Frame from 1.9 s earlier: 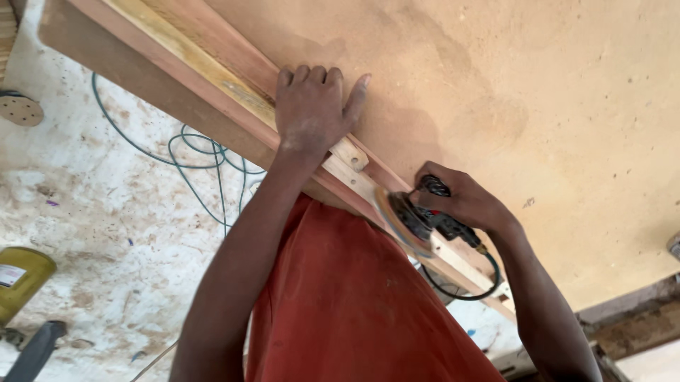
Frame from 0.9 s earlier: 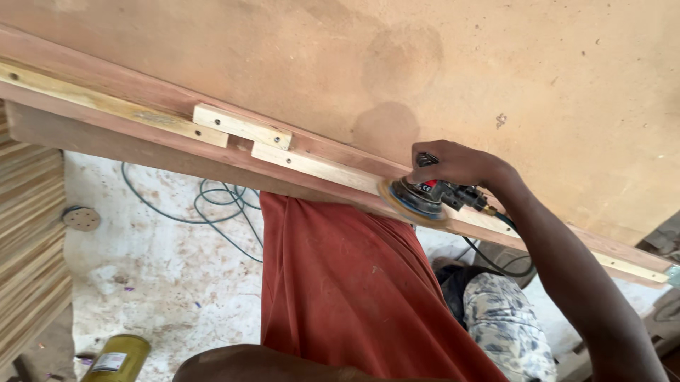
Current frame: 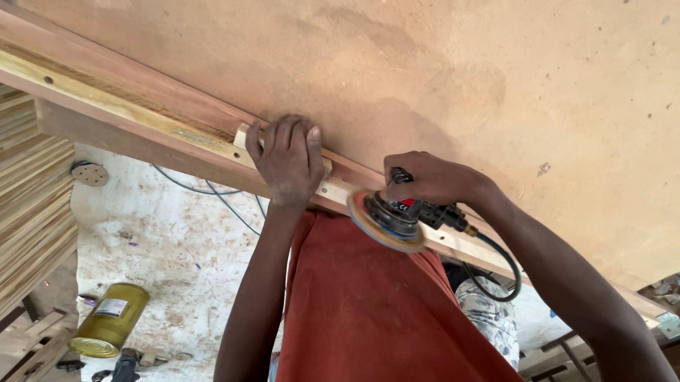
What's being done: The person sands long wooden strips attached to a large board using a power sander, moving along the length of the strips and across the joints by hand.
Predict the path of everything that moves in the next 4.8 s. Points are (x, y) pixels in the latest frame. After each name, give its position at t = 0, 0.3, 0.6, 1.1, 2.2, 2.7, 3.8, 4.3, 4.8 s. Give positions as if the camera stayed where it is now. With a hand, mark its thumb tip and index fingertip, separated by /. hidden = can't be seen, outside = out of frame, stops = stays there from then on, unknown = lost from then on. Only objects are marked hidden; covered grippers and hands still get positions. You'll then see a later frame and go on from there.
black pneumatic disc sander with air hose: (395, 212) (367, 200) (419, 218) (509, 247) (578, 266) (584, 266) (573, 270) (563, 266) (503, 243)
left hand: (313, 126)/(306, 125) (297, 122)/(294, 126) (300, 124)/(294, 130) (313, 136)/(302, 121) (266, 140)/(264, 122) (272, 121)/(267, 119) unknown
right hand: (384, 193)/(402, 191) (356, 182)/(372, 177) (406, 200)/(423, 198) (500, 231)/(512, 228) (566, 253)/(574, 251) (574, 253)/(580, 252) (564, 256)/(572, 254) (552, 250)/(560, 249) (489, 229)/(495, 226)

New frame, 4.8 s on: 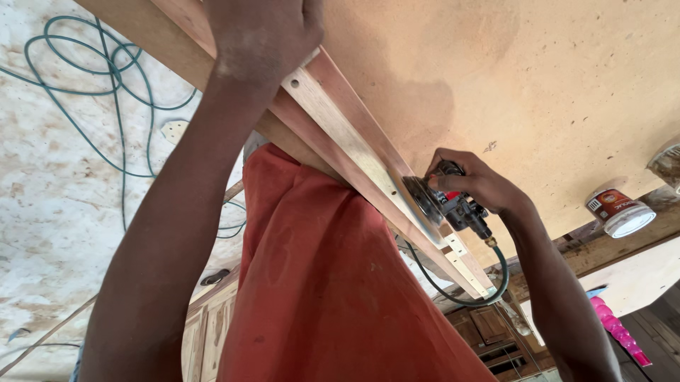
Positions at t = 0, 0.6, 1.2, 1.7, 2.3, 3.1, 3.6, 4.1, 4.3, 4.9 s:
black pneumatic disc sander with air hose: (439, 199) (383, 148) (490, 201) (458, 173) (357, 123) (583, 209) (534, 252) (513, 281) (518, 257) (540, 204)
left hand: outside/(292, 13) (306, 30)/(301, 21) (356, 123)/(367, 84) (319, 95)/(316, 37) (176, 34)/outside (375, 155)/(399, 119) (433, 185)/(448, 158) (457, 165)/(467, 148) (458, 162)/(474, 150) (458, 127)/(461, 99)
right hand: (431, 184)/(432, 184) (379, 135)/(385, 133) (490, 207)/(501, 182) (461, 165)/(477, 160) (354, 115)/(375, 98) (593, 236)/(583, 240) (565, 257)/(556, 242) (532, 284)/(523, 269) (548, 256)/(531, 237) (547, 192)/(545, 181)

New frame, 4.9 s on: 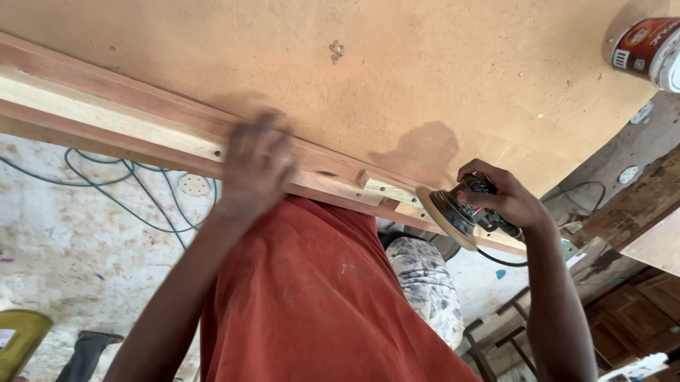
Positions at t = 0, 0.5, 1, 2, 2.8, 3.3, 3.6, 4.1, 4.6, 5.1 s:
black pneumatic disc sander with air hose: (459, 210) (448, 210) (452, 215) (437, 219) (424, 203) (440, 214) (428, 207) (435, 214) (430, 210) (445, 216)
left hand: (299, 158)/(287, 133) (257, 119)/(224, 97) (255, 117)/(223, 100) (256, 120)/(227, 105) (258, 118)/(231, 103) (258, 120)/(231, 105) (261, 122)/(233, 107) (254, 125)/(227, 110) stops
right hand: (461, 197)/(462, 183) (443, 201)/(454, 193) (448, 206)/(455, 201) (432, 210)/(439, 202) (419, 197)/(430, 188) (438, 206)/(447, 198) (426, 201)/(435, 192) (432, 208)/(441, 200) (426, 205)/(437, 195) (441, 207)/(452, 202)

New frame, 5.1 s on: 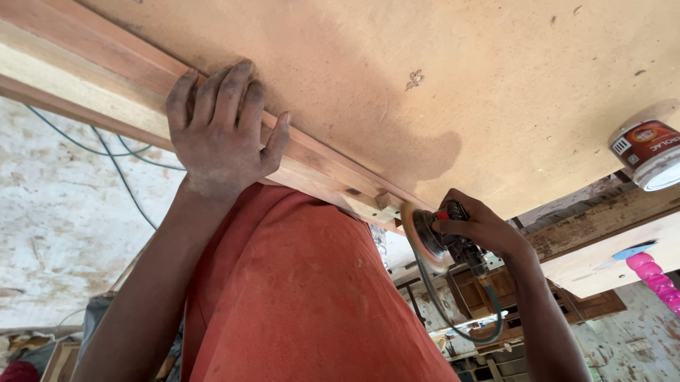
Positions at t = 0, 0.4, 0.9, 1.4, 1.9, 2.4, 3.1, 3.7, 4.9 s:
black pneumatic disc sander with air hose: (436, 232) (454, 246) (466, 313) (506, 265) (450, 216) (437, 194) (431, 196) (432, 196) (470, 309)
left hand: (279, 114)/(250, 88) (280, 115)/(254, 87) (409, 226)/(424, 197) (382, 168)/(366, 127) (366, 99)/(329, 52) (363, 75)/(333, 26) (356, 75)/(330, 30) (351, 68)/(333, 32) (376, 218)/(378, 189)
right hand: (435, 223)/(445, 219) (455, 238)/(462, 235) (485, 331)/(485, 302) (520, 251)/(516, 237) (447, 200)/(449, 189) (434, 176)/(437, 165) (426, 176)/(431, 165) (428, 181)/(435, 168) (481, 321)/(488, 299)

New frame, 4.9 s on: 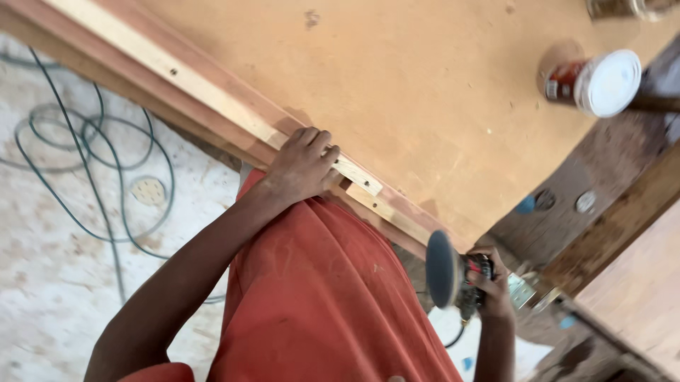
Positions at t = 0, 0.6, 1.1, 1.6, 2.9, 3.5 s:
black pneumatic disc sander with air hose: (460, 273) (455, 257) (453, 255) (466, 256) (422, 227) (416, 205)
left hand: (337, 176)/(333, 152) (350, 179)/(345, 173) (357, 191)/(356, 184) (342, 184)/(344, 170) (359, 195)/(356, 180) (364, 185)/(361, 175)
right hand: (473, 278)/(472, 257) (450, 260)/(475, 258) (447, 258)/(472, 259) (456, 257)/(488, 265) (416, 212)/(419, 196) (407, 187)/(413, 184)

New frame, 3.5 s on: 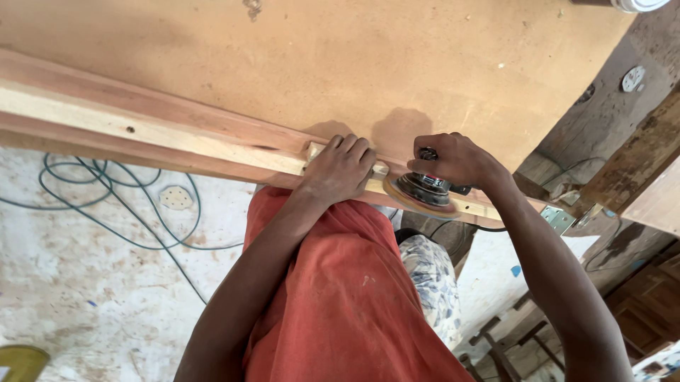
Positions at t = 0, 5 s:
black pneumatic disc sander with air hose: (424, 186) (413, 176)
left hand: (368, 168)/(364, 158) (282, 80)/(283, 92)
right hand: (412, 167)/(421, 162) (399, 157)/(406, 159)

